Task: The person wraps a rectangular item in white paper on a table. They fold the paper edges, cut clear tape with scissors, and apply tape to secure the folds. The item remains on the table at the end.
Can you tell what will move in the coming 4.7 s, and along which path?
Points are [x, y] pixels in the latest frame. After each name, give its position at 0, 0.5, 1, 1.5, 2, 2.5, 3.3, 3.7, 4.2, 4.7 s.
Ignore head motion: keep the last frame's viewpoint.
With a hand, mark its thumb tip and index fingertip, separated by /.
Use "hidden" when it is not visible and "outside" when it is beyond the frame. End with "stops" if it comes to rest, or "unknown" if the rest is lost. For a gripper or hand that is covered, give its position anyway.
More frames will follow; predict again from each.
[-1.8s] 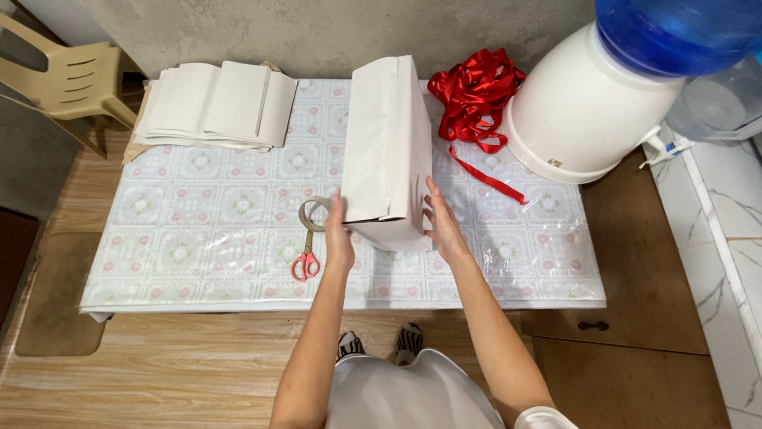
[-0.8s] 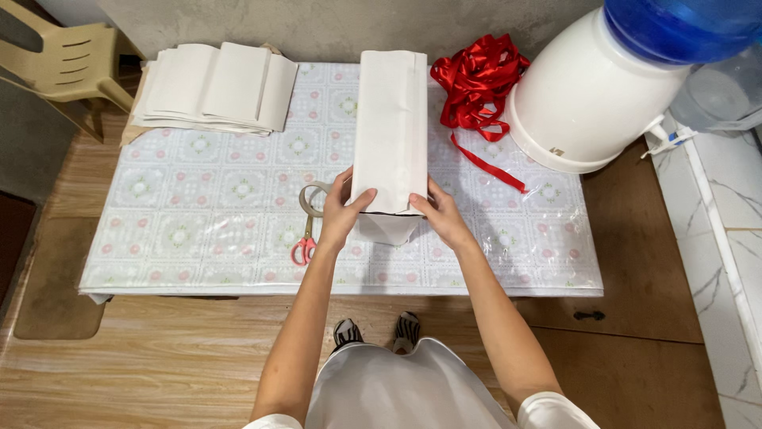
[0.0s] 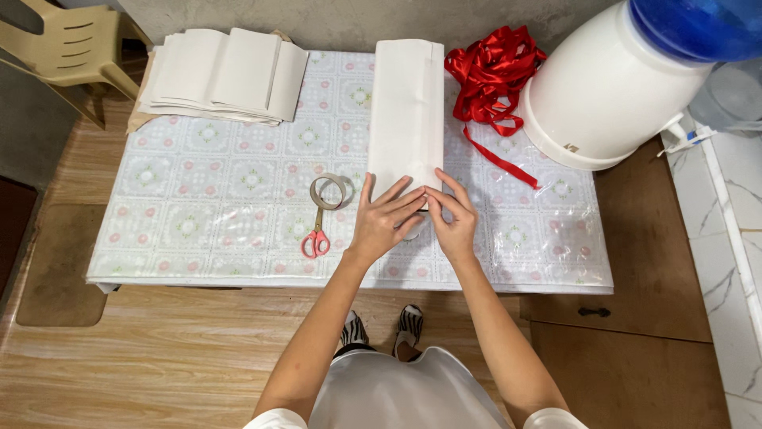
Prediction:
roll of clear tape: [329, 192] [329, 192] [326, 194] [296, 210] [286, 205] [297, 209] [321, 228] [331, 225] [340, 226] [342, 225]
left hand: [418, 219]/[422, 204] [349, 219]/[349, 210] [291, 240]/[292, 233] [295, 238]/[262, 199] [285, 228]/[272, 206] [285, 219]/[278, 199] [327, 239]/[323, 211] [340, 240]/[331, 212] [342, 238]/[337, 211] [344, 237]/[338, 211]
right hand: [429, 198]/[426, 187] [378, 220]/[375, 215] [322, 217]/[320, 208] [299, 221]/[299, 208] [299, 231]/[299, 219] [314, 239]/[313, 228] [343, 225]/[340, 223] [355, 223]/[354, 222] [365, 226]/[359, 220] [367, 223]/[357, 216]

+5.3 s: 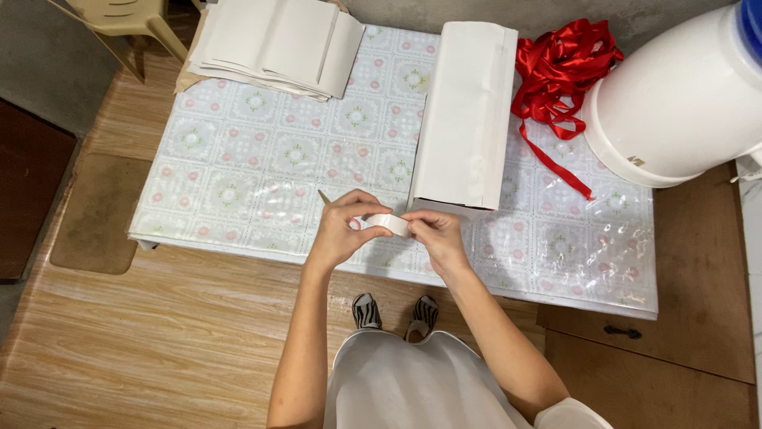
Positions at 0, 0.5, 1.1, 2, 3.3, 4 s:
roll of clear tape: [389, 225] [388, 215] [392, 228] [401, 231] [376, 230] [371, 228]
left hand: [392, 233]/[390, 209] [379, 215]/[380, 197] [387, 218]/[383, 214] [377, 210]/[384, 215] [318, 213]/[314, 210] [296, 205]/[293, 203]
right hand: [409, 224]/[403, 218] [399, 229]/[396, 211] [393, 232]/[394, 215] [395, 236]/[402, 239] [363, 226]/[367, 227] [366, 223]/[370, 225]

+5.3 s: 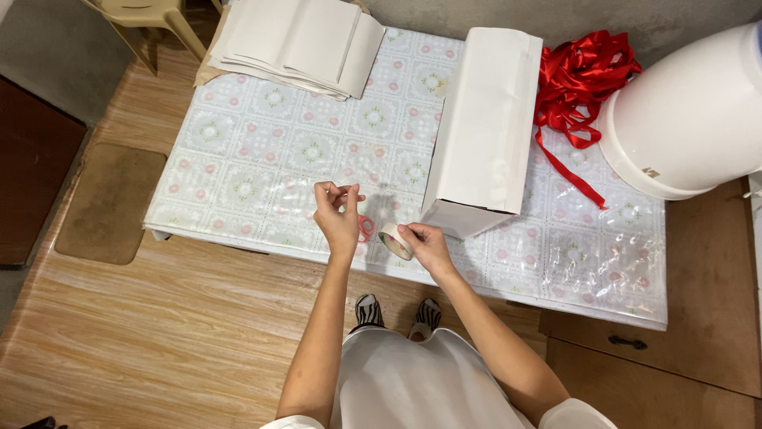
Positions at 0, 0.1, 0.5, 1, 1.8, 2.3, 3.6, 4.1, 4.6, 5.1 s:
roll of clear tape: [396, 241] [397, 240] [397, 241] [396, 231] [322, 235] [321, 241] [327, 252] [332, 252] [330, 252] [338, 242]
scissors with pink-red handles: [361, 222] [361, 222] [361, 222] [361, 222] [349, 214] [366, 221] [381, 249] [387, 250] [385, 246] [368, 225]
left hand: [355, 186]/[339, 193] [354, 187]/[339, 195] [358, 189]/[353, 178] [373, 213]/[342, 164] [329, 221]/[308, 168] [322, 229]/[315, 171] [338, 239]/[357, 180] [343, 242]/[363, 183] [341, 236]/[353, 174] [343, 227]/[337, 160]
right hand: [400, 228]/[397, 235] [401, 228]/[397, 235] [400, 229]/[397, 235] [397, 223]/[395, 228] [358, 231]/[359, 220] [366, 240]/[371, 230] [378, 275]/[383, 252] [383, 273]/[386, 252] [381, 268]/[387, 246] [372, 230]/[368, 222]

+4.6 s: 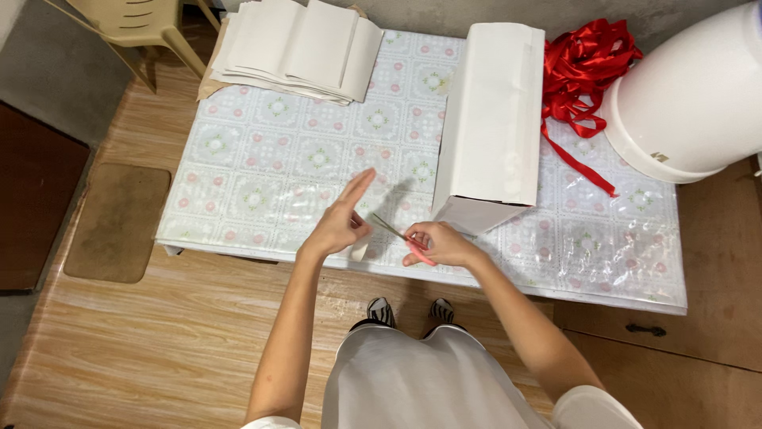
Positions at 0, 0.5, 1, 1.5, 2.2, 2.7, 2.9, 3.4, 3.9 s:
roll of clear tape: [361, 247] [371, 235] [370, 237] [371, 240] [386, 235] [379, 218] [370, 214] [380, 204] [387, 198]
scissors with pink-red handles: [407, 242] [388, 223] stops
strip of clear tape: hidden hidden hidden hidden hidden hidden hidden [373, 186] [392, 183]
left hand: [367, 232]/[376, 170] [368, 223]/[361, 156] [367, 223]/[359, 159] [368, 223]/[361, 161] [369, 228]/[366, 165] [347, 227]/[336, 164] [350, 233]/[339, 171] [359, 229]/[352, 178] [362, 208]/[371, 173]
right hand: [405, 264]/[408, 243] [391, 228]/[387, 220] [380, 221]/[378, 213] [381, 220]/[380, 212] [380, 216]/[379, 216] [376, 209]/[374, 204] [375, 207]/[382, 188] [382, 211]/[397, 185] [407, 205]/[405, 174]

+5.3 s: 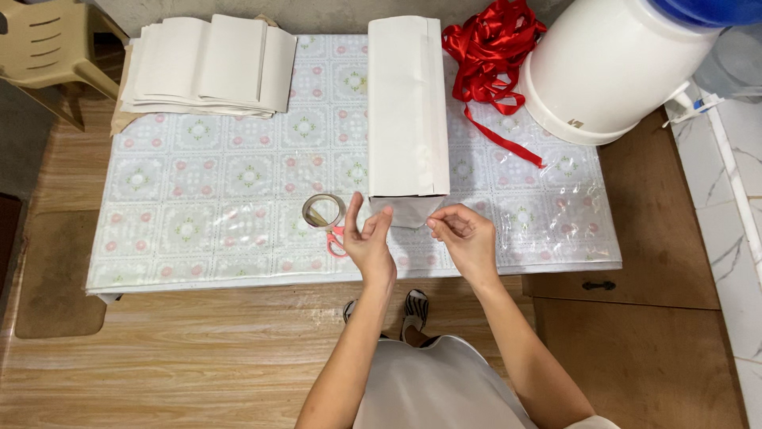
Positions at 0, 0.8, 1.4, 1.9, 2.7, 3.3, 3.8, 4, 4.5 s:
strip of clear tape: [408, 222] [418, 189] [417, 187] [413, 190] stops
left hand: [388, 212]/[357, 195] [391, 199]/[380, 192] [387, 189]/[356, 198] [384, 192]/[355, 199] [385, 196]/[357, 201] [387, 196]/[360, 200] [380, 194]/[378, 187] [385, 193]/[380, 191] [393, 201]/[397, 183]
right hand: [430, 221]/[432, 217] [444, 187]/[452, 181] [446, 187]/[452, 186] [441, 190]/[446, 185] [440, 190]/[445, 188] [435, 193]/[457, 187] [423, 204]/[426, 178] [420, 217]/[416, 182] [426, 202]/[425, 185]

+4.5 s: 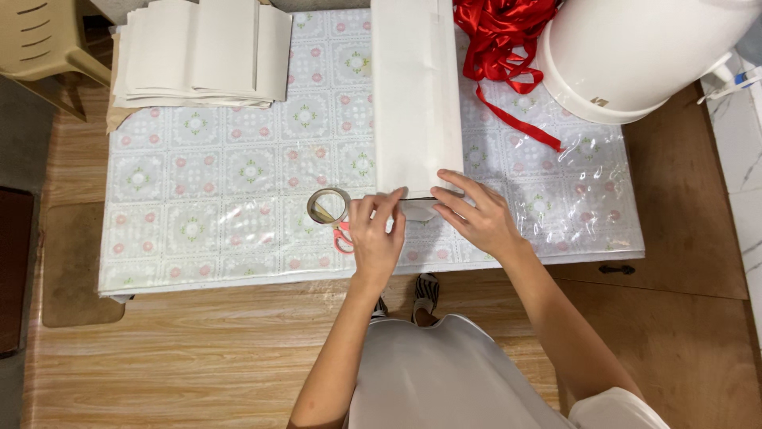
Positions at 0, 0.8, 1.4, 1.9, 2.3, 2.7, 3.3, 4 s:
left hand: [398, 208]/[401, 189] [393, 211]/[406, 190] [391, 204]/[393, 192] [409, 215]/[410, 178] [415, 204]/[417, 189] [405, 200]/[407, 191] [391, 200]/[401, 194] [416, 203]/[431, 195]
right hand: [433, 207]/[432, 190] [437, 206]/[423, 190] [438, 208]/[427, 190] [444, 200]/[442, 185] [443, 197]/[442, 187] [446, 196]/[443, 189] stops

